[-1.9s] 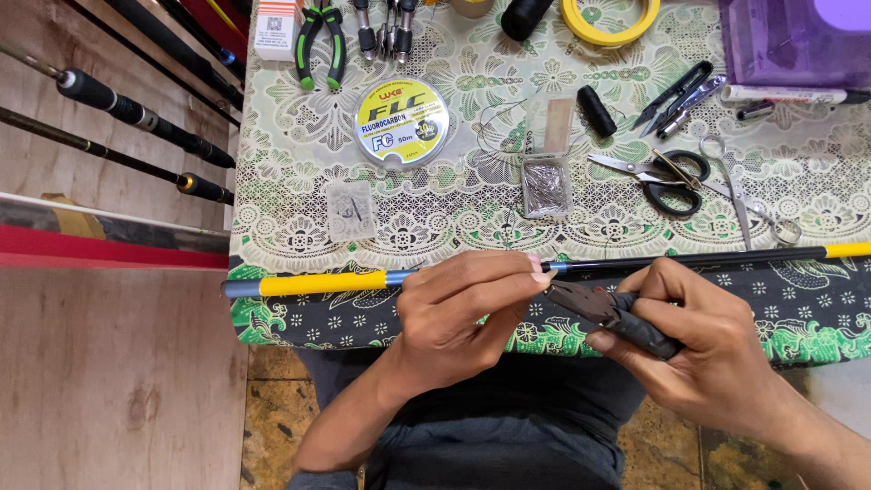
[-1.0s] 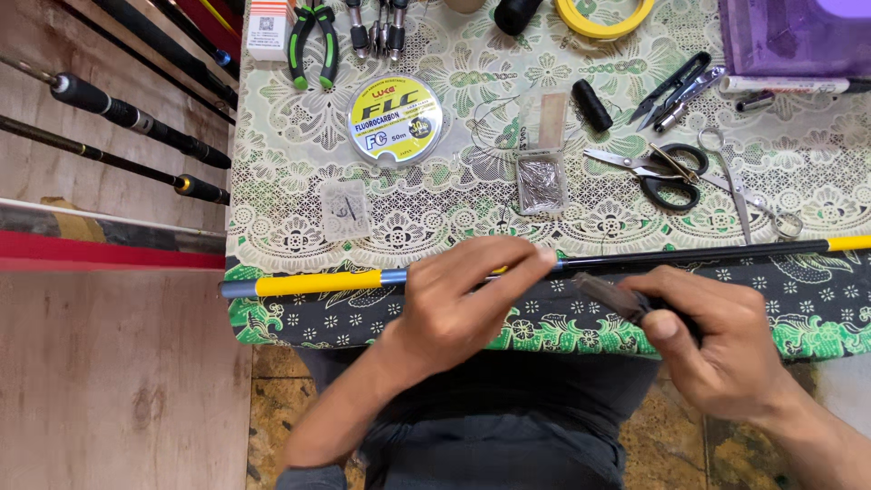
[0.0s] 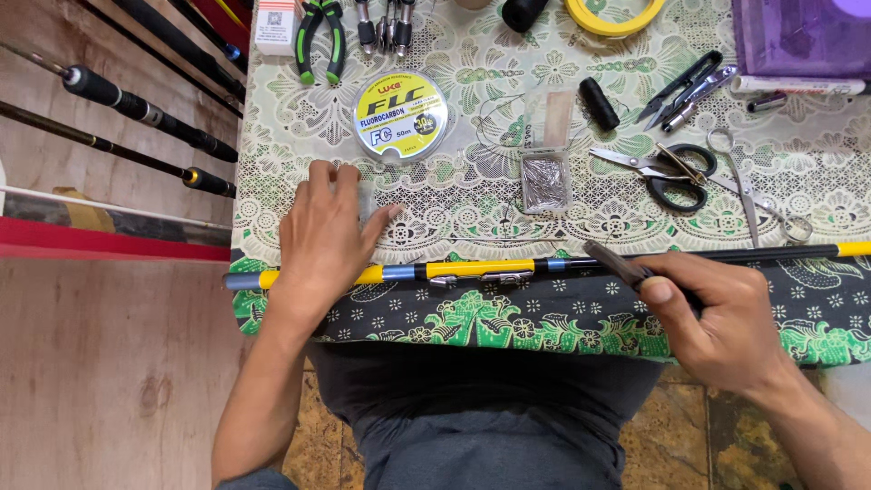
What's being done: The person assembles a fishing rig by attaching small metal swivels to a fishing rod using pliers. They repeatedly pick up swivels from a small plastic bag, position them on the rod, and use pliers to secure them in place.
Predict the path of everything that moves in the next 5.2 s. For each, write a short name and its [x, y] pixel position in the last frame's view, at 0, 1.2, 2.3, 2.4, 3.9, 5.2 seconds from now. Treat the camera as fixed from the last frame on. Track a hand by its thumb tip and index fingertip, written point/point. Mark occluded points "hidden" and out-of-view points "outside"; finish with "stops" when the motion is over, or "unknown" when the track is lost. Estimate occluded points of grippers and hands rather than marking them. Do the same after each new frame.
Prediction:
black-handled combination pliers: [640, 278] [596, 288] [612, 283] [614, 285] [590, 286] [590, 294]
small clear plastic bag of swivels: hidden [525, 235] [368, 211] [357, 210] stops
left hand: [398, 207]/[353, 182] [546, 234]/[534, 230] [426, 201]/[405, 176] [463, 236]/[448, 208] [487, 273]/[497, 262] [485, 259]/[485, 251]
right hand: [650, 283]/[623, 272] [563, 298]/[575, 285] [608, 297]/[621, 259] [609, 298]/[625, 258] [553, 289]/[610, 317] [556, 309]/[616, 327]

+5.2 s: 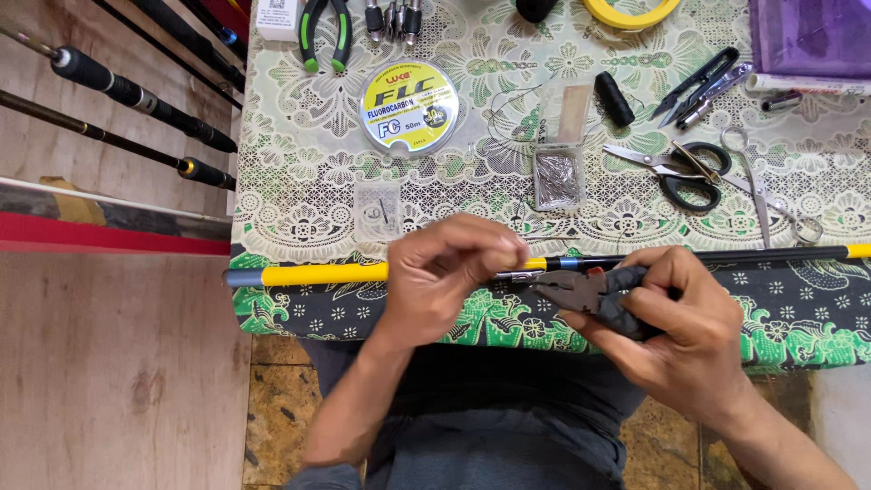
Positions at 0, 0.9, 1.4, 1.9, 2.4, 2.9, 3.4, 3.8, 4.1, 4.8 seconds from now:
black-handled combination pliers: [608, 297] [687, 288] [696, 285] [708, 276] [807, 166] [792, 149] [781, 138] hidden hidden hidden
left hand: [507, 261]/[508, 253] [446, 149]/[450, 148] [441, 157]/[448, 154] [457, 130]/[455, 141] [416, 38]/[392, 98] [397, 53]/[379, 112] [395, 66]/[375, 121] [397, 72]/[384, 114] [389, 71]/[382, 84] [409, 87]/[396, 94]
right hand: [572, 311]/[634, 330] [639, 294]/[685, 315] [649, 290]/[695, 312] [666, 279]/[707, 288] [775, 181]/[822, 227] [779, 166]/[817, 164] [796, 143]/[808, 148] [736, 86]/[748, 95] [707, 68]/[718, 65] [683, 96]/[692, 91]

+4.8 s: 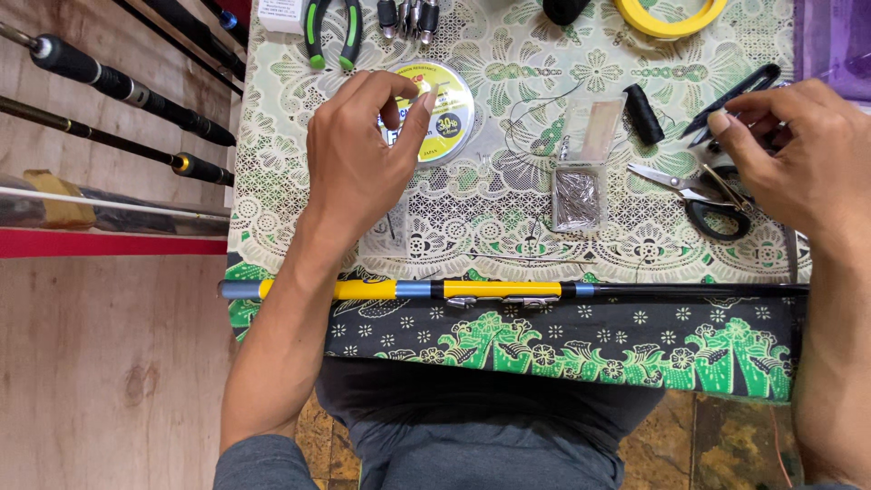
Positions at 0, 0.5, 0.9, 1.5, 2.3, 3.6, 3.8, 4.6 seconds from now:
left hand: [427, 97]/[412, 103] [550, 215]/[534, 205] [552, 313]/[525, 264] [498, 302]/[478, 255] [417, 305]/[411, 254] [418, 289]/[407, 253] [419, 288]/[405, 253] [411, 240]/[359, 190]
right hand: [720, 112]/[729, 107] [715, 114]/[728, 113] [724, 109]/[736, 111] [692, 153]/[702, 130] [596, 222]/[594, 211] [576, 215]/[597, 204] [572, 219]/[596, 195] [580, 250]/[588, 166]

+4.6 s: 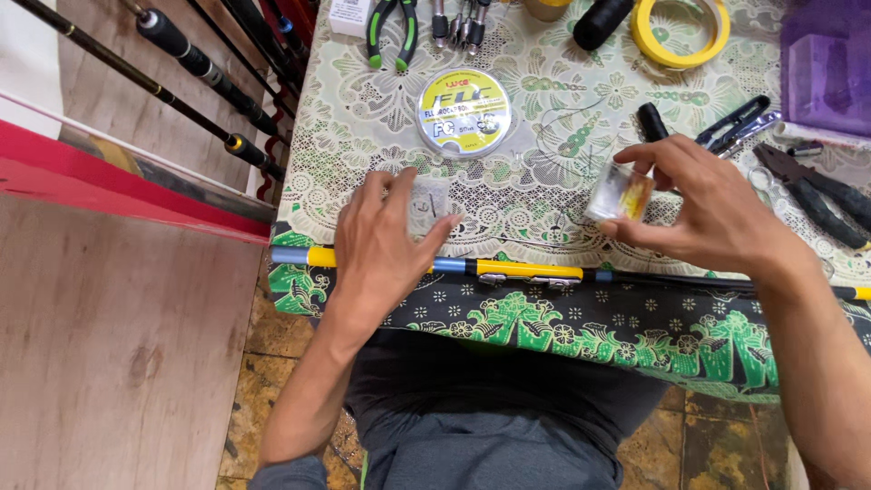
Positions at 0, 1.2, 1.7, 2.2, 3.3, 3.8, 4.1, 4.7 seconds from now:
small clear plastic box of metal pins: [618, 196] [400, 92] [374, 114] [382, 99] [422, 92] stops
small clear plastic bag of swivels: [427, 207] [379, 133] [358, 156] [370, 134] stops
slim spool of black thread: [653, 125] [653, 125] [653, 125] [653, 125] [653, 125] [703, 99] [725, 108] [714, 60]
left hand: [456, 217]/[412, 170] [414, 153]/[340, 66] [386, 165]/[334, 82] [405, 163]/[340, 88] [491, 196]/[470, 163] [626, 184]/[620, 138] [727, 119]/[741, 57] [716, 76]/[710, 45]
right hand: [608, 233]/[616, 163] [396, 121]/[395, 53] [377, 151]/[367, 79] [376, 144]/[372, 65] [690, 159]/[696, 134] [707, 115]/[714, 82] [737, 119]/[738, 85] [706, 146]/[675, 157]

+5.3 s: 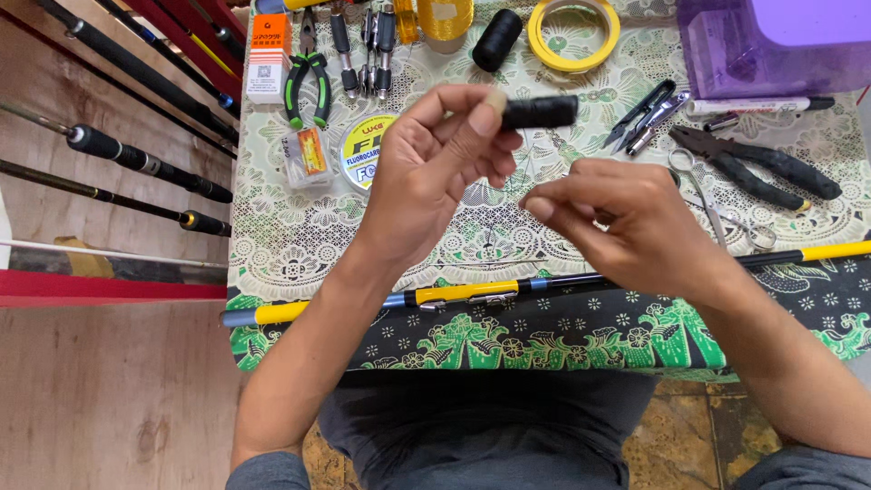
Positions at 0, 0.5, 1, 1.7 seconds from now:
slim spool of black thread: [536, 113] [551, 146] [533, 186] [550, 200]
left hand: [490, 121]/[499, 102] [523, 171]/[512, 159] [523, 207]/[540, 161] [508, 195]/[519, 181]
right hand: [534, 212]/[530, 206] [552, 162]/[533, 151] [540, 189]/[529, 191] [545, 195]/[540, 200]

